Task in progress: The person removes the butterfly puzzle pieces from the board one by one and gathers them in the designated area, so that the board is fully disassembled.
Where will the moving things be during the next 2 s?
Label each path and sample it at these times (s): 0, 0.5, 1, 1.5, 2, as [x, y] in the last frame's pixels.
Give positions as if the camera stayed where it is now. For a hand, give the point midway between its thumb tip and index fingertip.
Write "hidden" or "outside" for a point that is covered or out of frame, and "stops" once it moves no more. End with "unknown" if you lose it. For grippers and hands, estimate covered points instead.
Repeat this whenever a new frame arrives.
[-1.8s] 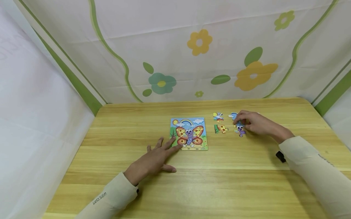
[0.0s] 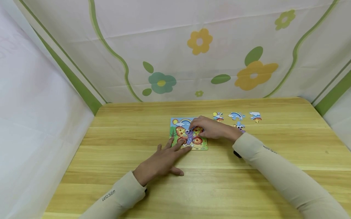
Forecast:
yellow spotted wing puzzle piece: [197, 131] [197, 131] [198, 131] [198, 131] [204, 125]
right hand: [194, 133] [194, 134] [195, 135] [195, 135] [201, 127]

